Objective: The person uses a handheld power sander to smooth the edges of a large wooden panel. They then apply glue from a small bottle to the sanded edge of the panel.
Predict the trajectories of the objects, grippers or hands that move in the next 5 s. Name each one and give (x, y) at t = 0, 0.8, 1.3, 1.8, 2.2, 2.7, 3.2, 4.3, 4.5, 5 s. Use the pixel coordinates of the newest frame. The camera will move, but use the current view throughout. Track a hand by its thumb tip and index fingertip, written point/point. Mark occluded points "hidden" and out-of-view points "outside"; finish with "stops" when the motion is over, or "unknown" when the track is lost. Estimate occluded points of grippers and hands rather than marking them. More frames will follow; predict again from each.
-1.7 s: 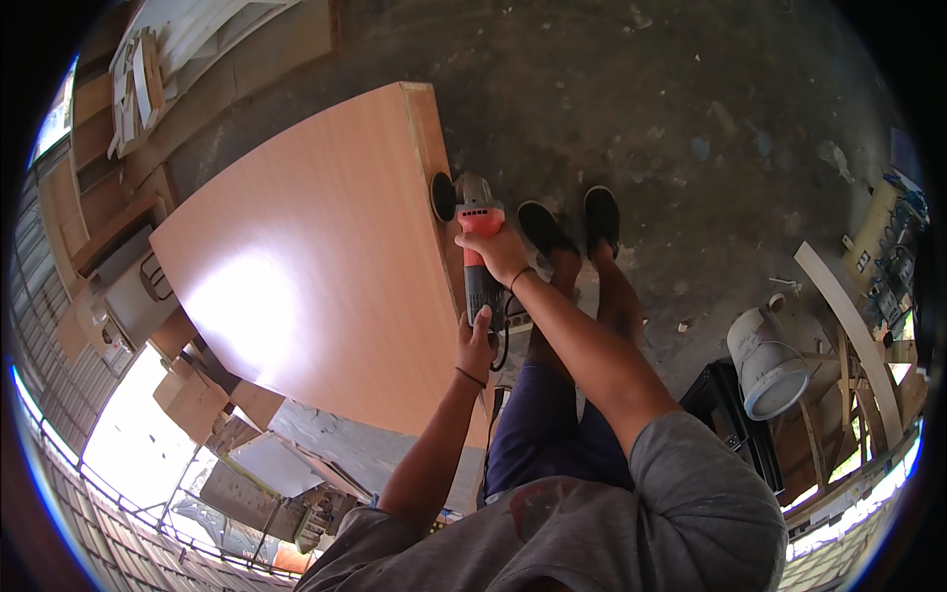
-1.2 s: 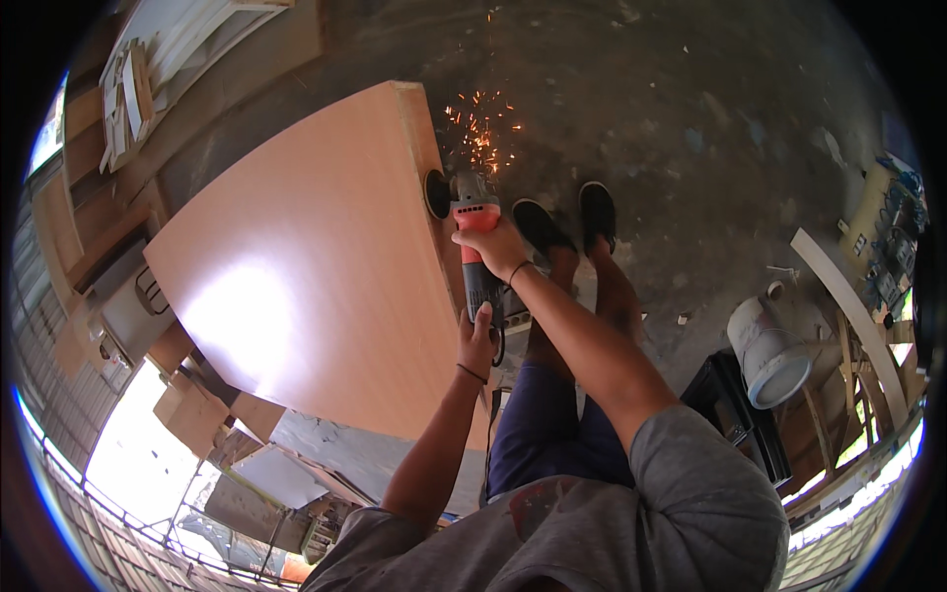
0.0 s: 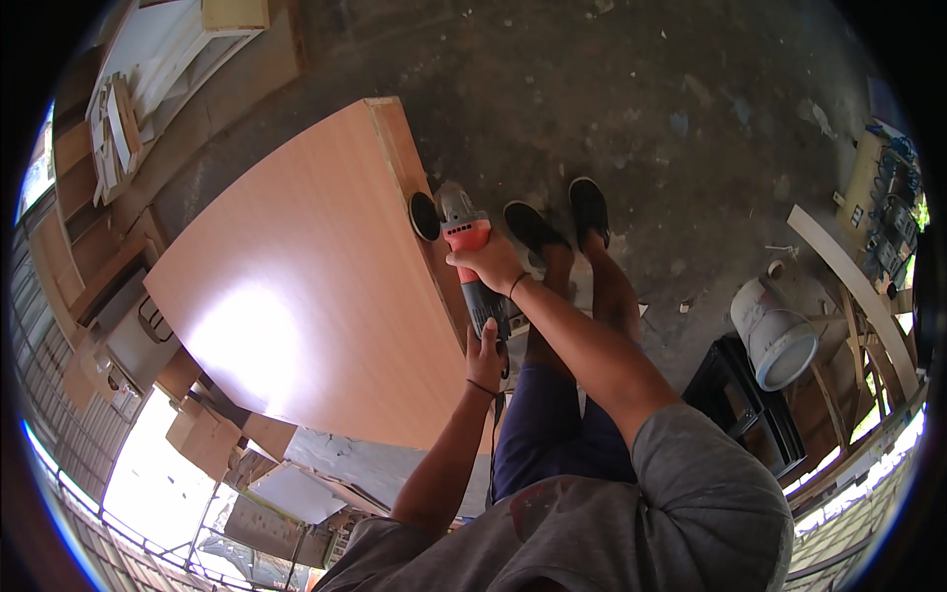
red and black power sander: (468, 247) (469, 247) (470, 245) (470, 245) (470, 247) (473, 251) (481, 253) (475, 235) (477, 234) (467, 189)
left hand: (484, 318)/(493, 324) (492, 319)/(494, 324) (493, 314)/(499, 317) (497, 313)/(503, 316) (501, 313)/(505, 318) (506, 318)/(508, 324) (488, 322)/(489, 335) (489, 291)/(497, 308) (493, 292)/(499, 308) (491, 252)/(494, 264)
right hand: (452, 257)/(463, 242) (451, 259)/(463, 243) (454, 258)/(464, 240) (454, 258)/(465, 238) (455, 259)/(464, 237) (459, 263)/(465, 247) (462, 256)/(470, 255) (456, 213)/(472, 226) (459, 215)/(473, 232) (457, 158)/(470, 181)

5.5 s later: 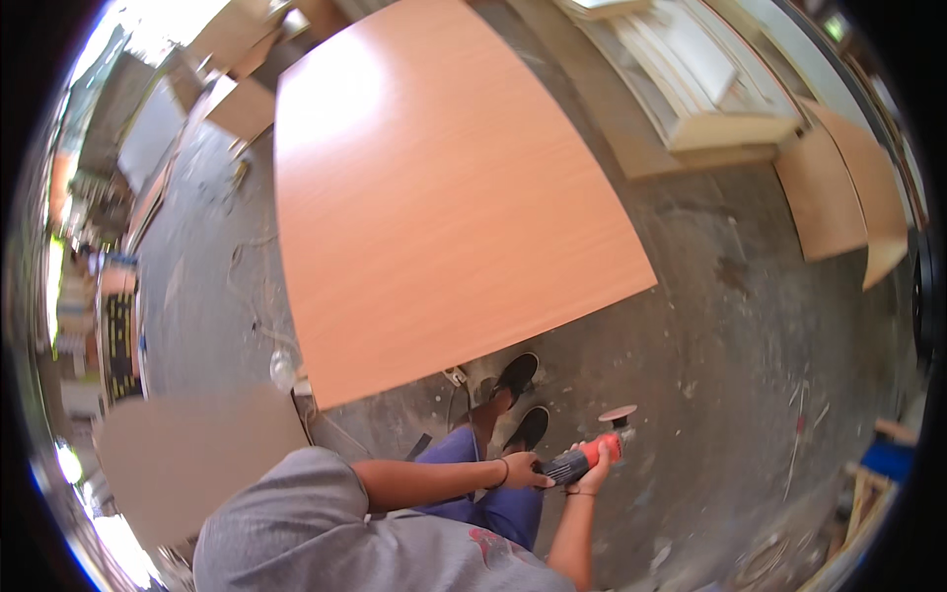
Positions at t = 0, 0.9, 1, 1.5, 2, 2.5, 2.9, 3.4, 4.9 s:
red and black power sander: (589, 453) (528, 535) (514, 547) (460, 563) (479, 559) (405, 576) (338, 578) (301, 562) (332, 533)
left hand: (551, 485)/(538, 471) (454, 564)/(444, 550) (444, 579)/(435, 566) outside outside outside outside (288, 580)/(298, 584) (329, 539)/(328, 545)
right hand: (605, 441)/(593, 437) (561, 514)/(551, 498) (546, 525)/(536, 508) (494, 518)/(474, 511) (513, 506)/(485, 504) (412, 517)/(407, 533) (345, 527)/(349, 556) (314, 543)/(335, 565) (484, 467)/(500, 459)

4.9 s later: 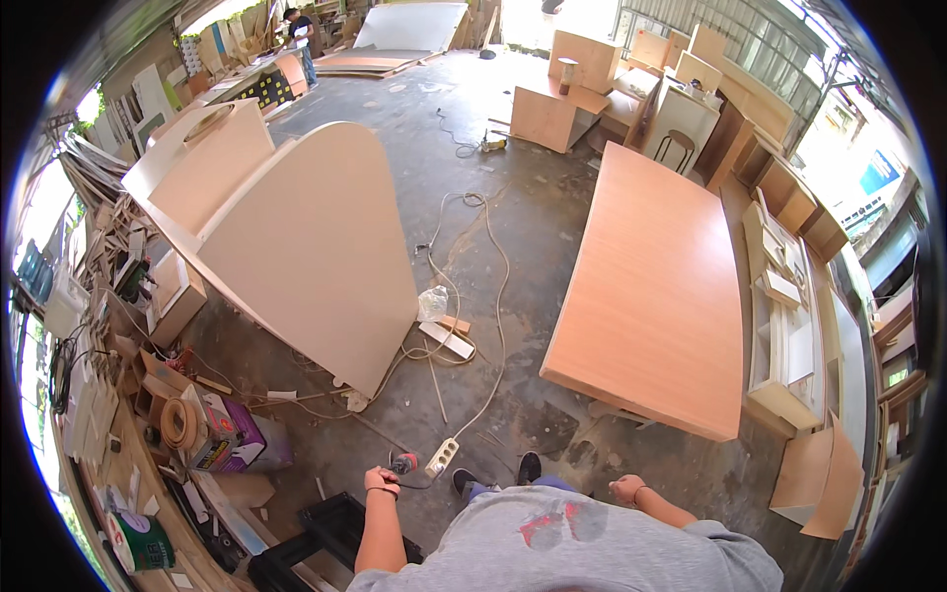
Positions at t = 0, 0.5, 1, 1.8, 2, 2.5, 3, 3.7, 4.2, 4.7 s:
red and black power sander: (402, 463) (380, 490) (388, 505) (404, 512) (405, 500) hidden hidden hidden hidden hidden
left hand: (377, 466)/(376, 470) (366, 492)/(365, 489) (367, 515)/(367, 513) (379, 512)/(392, 513) (366, 511)/(376, 511) (418, 453)/(421, 461) (430, 372)/(427, 387) (449, 317)/(441, 335) (469, 288)/(457, 303) (484, 283)/(468, 282)
right hand: (607, 485)/(610, 488) (578, 464)/(584, 460) (586, 469)/(594, 466) (587, 457)/(596, 451) (575, 442)/(584, 439) (581, 418)/(584, 423) (577, 408)/(574, 419) (553, 354)/(556, 362) (577, 342)/(585, 356) (596, 275)/(616, 275)

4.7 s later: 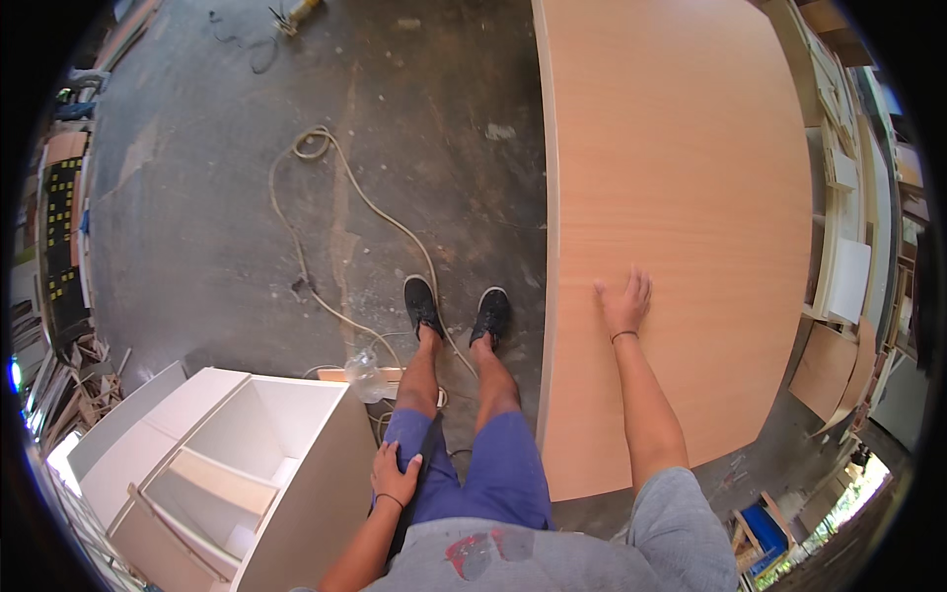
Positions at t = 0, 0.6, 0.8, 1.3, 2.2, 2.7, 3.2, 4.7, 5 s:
right hand: (596, 284)/(633, 270) (599, 128)/(645, 117) (598, 105)/(647, 99) (598, 112)/(650, 105) (587, 123)/(605, 100) (569, 132)/(600, 97) (568, 157)/(599, 119) (573, 376)/(593, 326) (570, 374)/(595, 329)

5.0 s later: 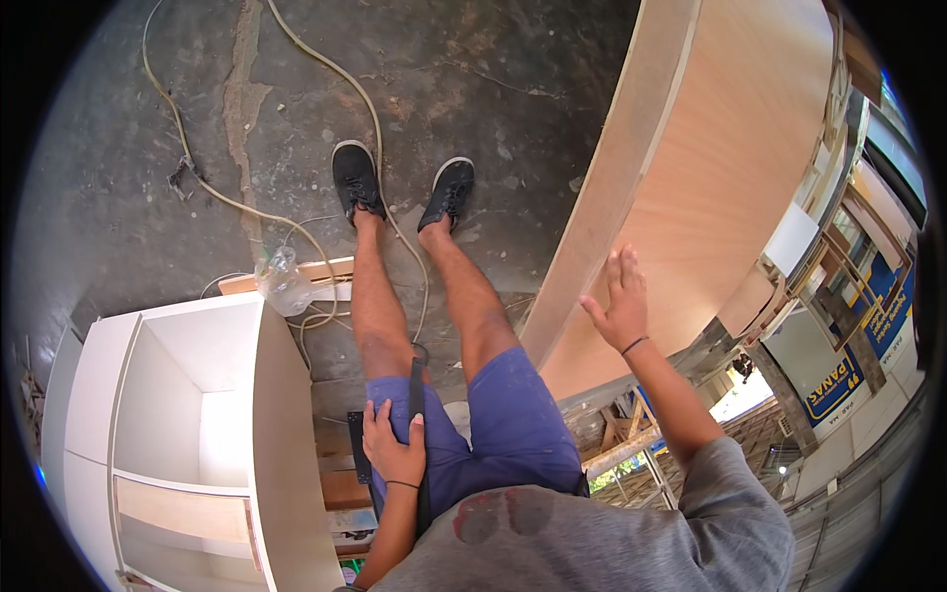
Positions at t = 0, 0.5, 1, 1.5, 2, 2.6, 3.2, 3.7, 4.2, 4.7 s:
left hand: (417, 420)/(387, 404) (416, 416)/(383, 398) (409, 408)/(375, 389) (411, 403)/(375, 385) (394, 382)/(359, 362) (416, 352)/(385, 317) (349, 363)/(344, 326) (393, 387)/(406, 350) (463, 403)/(466, 367) (485, 384)/(487, 352)
right hand: (581, 299)/(615, 253) (595, 214)/(649, 173) (623, 90)/(671, 62) (620, 72)/(675, 46) (628, 76)/(669, 51) (516, 318)/(516, 304) (527, 234)/(516, 196) (493, 92)/(473, 64) (305, 264)/(297, 212) (356, 399)/(332, 374)

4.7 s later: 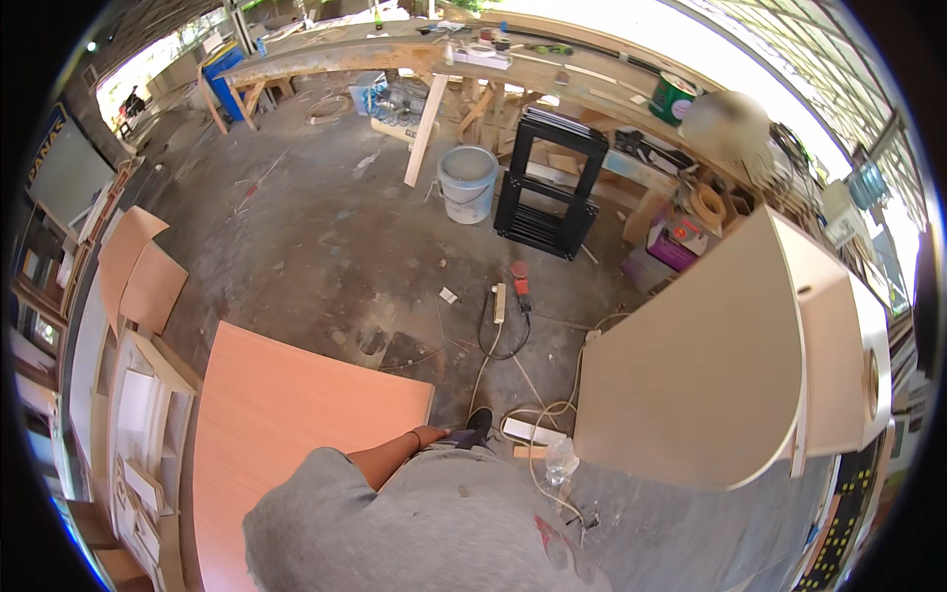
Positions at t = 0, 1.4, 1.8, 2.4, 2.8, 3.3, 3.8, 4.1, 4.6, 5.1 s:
small white glue bottle: hidden (450, 58) (450, 58) (469, 71) (376, 121) (437, 211) (497, 314) (497, 441) outside outside
left hand: (452, 432)/(443, 435) (434, 343)/(432, 343) (436, 331)/(437, 335) (465, 276)/(465, 288) (406, 175)/(403, 201) (429, 216)/(436, 232) (480, 331)/(498, 329) (480, 455)/(488, 442) (438, 582)/(453, 573) outside
right hand: (539, 497)/(547, 492) (490, 154)/(490, 156) (472, 79)/(481, 80) (451, 83)/(459, 83) (381, 132)/(374, 134) (448, 226)/(444, 236) (494, 313)/(496, 321) (494, 416)/(501, 429) (468, 561)/(459, 572) outside

